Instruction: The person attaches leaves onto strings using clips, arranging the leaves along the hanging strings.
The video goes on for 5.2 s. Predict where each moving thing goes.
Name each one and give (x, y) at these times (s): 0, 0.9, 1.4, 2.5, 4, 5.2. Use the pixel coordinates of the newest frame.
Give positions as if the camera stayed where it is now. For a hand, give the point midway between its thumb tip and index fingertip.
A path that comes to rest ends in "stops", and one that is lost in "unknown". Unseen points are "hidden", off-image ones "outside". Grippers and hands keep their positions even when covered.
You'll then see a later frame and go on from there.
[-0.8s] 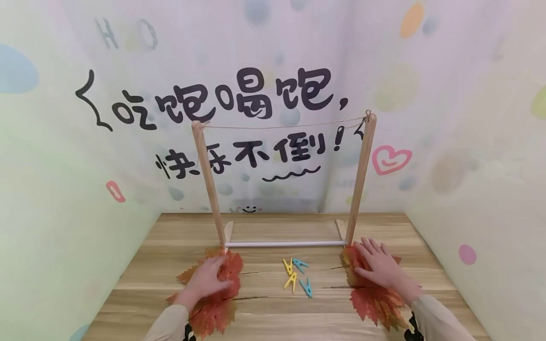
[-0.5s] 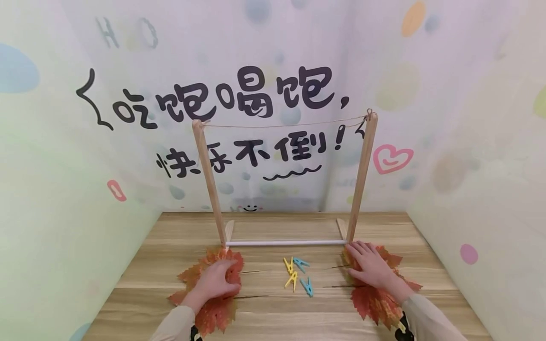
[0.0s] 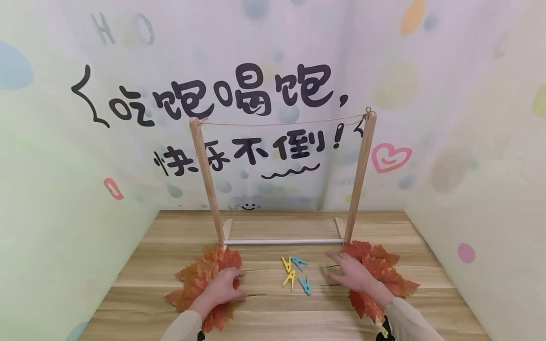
orange-red maple leaf: (201, 301) (194, 301) (194, 297) (210, 286) (228, 244) (232, 194)
light blue clothespin: (305, 285) (305, 285) (305, 285) (304, 282) (302, 241) (289, 204)
left hand: (246, 284) (245, 298) (244, 292) (239, 254) (234, 211) (231, 159)
right hand: (326, 263) (304, 270) (302, 275) (300, 280) (298, 239) (289, 201)

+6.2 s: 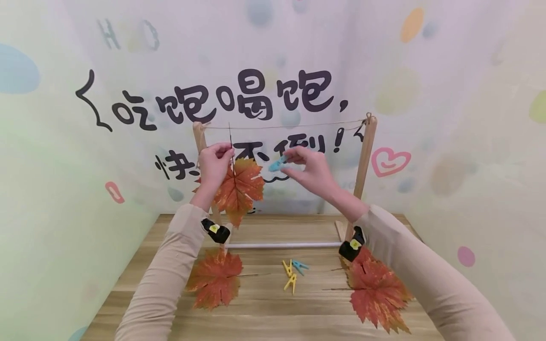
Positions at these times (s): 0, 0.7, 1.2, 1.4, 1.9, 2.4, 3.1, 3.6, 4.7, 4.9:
light blue clothespin: (277, 165) (258, 137) (250, 120) (241, 123) (238, 120) (234, 124) stops
left hand: (232, 147) (230, 144) (230, 144) (230, 145) (230, 145) (229, 145) (229, 146) (229, 147) (237, 171) (239, 182)
right hand: (282, 163) (263, 134) (255, 119) (247, 121) (243, 116) (237, 120) (240, 115) (251, 126) (294, 177) (297, 184)

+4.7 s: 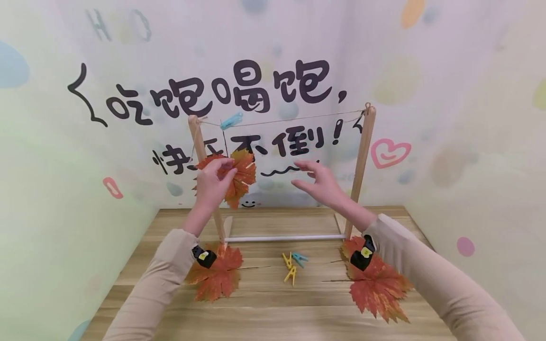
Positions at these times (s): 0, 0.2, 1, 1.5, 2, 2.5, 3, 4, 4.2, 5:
orange-red maple leaf: (219, 274) (219, 274) (219, 274) (219, 274) (219, 274) (209, 269) (219, 273) (239, 263) (245, 261) (256, 230)
light blue clothespin: (299, 259) (299, 259) (299, 259) (299, 259) (299, 259) (299, 259) (299, 259) (299, 259) (299, 259) (306, 241)
left hand: (234, 165) (236, 176) (238, 226) (244, 250) (246, 266) (246, 270) (245, 251) (256, 238) (254, 234) (252, 212)
right hand: (292, 171) (295, 178) (300, 227) (304, 240) (303, 246) (304, 249) (302, 254) (302, 262) (302, 261) (309, 240)

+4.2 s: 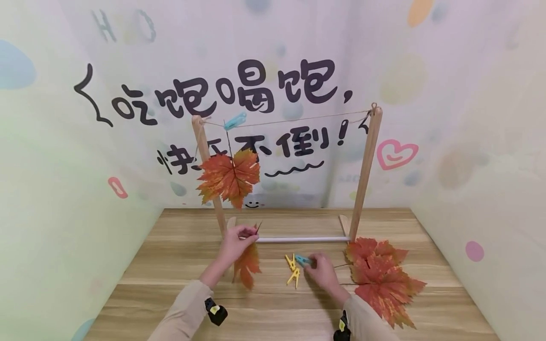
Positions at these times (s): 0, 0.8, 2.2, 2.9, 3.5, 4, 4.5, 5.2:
orange-red maple leaf: (246, 265) (257, 234) (262, 205) (262, 190) (264, 188) (264, 186) stops
light blue clothespin: (303, 260) (310, 243) (305, 198) (297, 193) (295, 185) (285, 163) (278, 136) (270, 121)
left hand: (257, 235) (255, 213) (263, 175) (261, 152) (260, 150) stops
right hand: (306, 263) (313, 242) (313, 197) (303, 191) (302, 184) (291, 159) (283, 133) (275, 117)

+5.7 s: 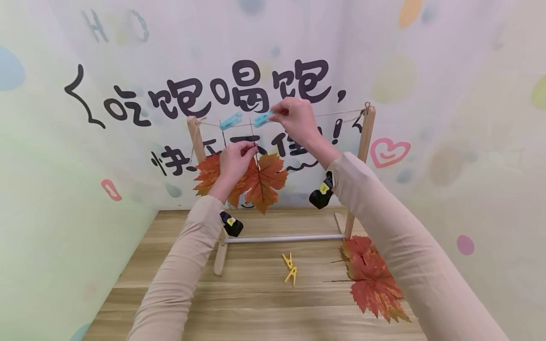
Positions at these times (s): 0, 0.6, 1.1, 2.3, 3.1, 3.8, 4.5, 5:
orange-red maple leaf: (377, 289) (377, 289) (377, 289) (377, 289) (377, 289) (377, 289) (384, 284) (388, 293)
left hand: (257, 147) (257, 147) (257, 147) (253, 145) (272, 194) (276, 231) (278, 254) (283, 269)
right hand: (269, 114) (264, 116) (265, 115) (286, 135) (322, 209) (335, 259) (331, 279) (334, 283)

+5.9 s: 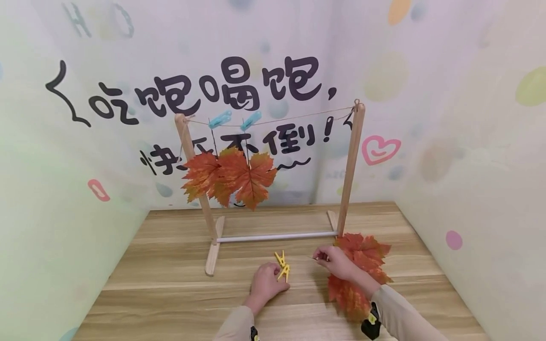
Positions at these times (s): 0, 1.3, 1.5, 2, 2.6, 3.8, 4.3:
orange-red maple leaf: (354, 289) (347, 264) (340, 257) (328, 235) (310, 211) (294, 179) (292, 176)
yellow clothespin: (284, 273) (271, 241) (268, 215) (261, 173) (260, 139) (272, 110) (274, 112)
left hand: (284, 279) (264, 242) (260, 217) (251, 175) (249, 140) (265, 108) (266, 108)
right hand: (314, 260) (311, 224) (308, 211) (302, 191) (294, 161) (288, 131) (288, 130)

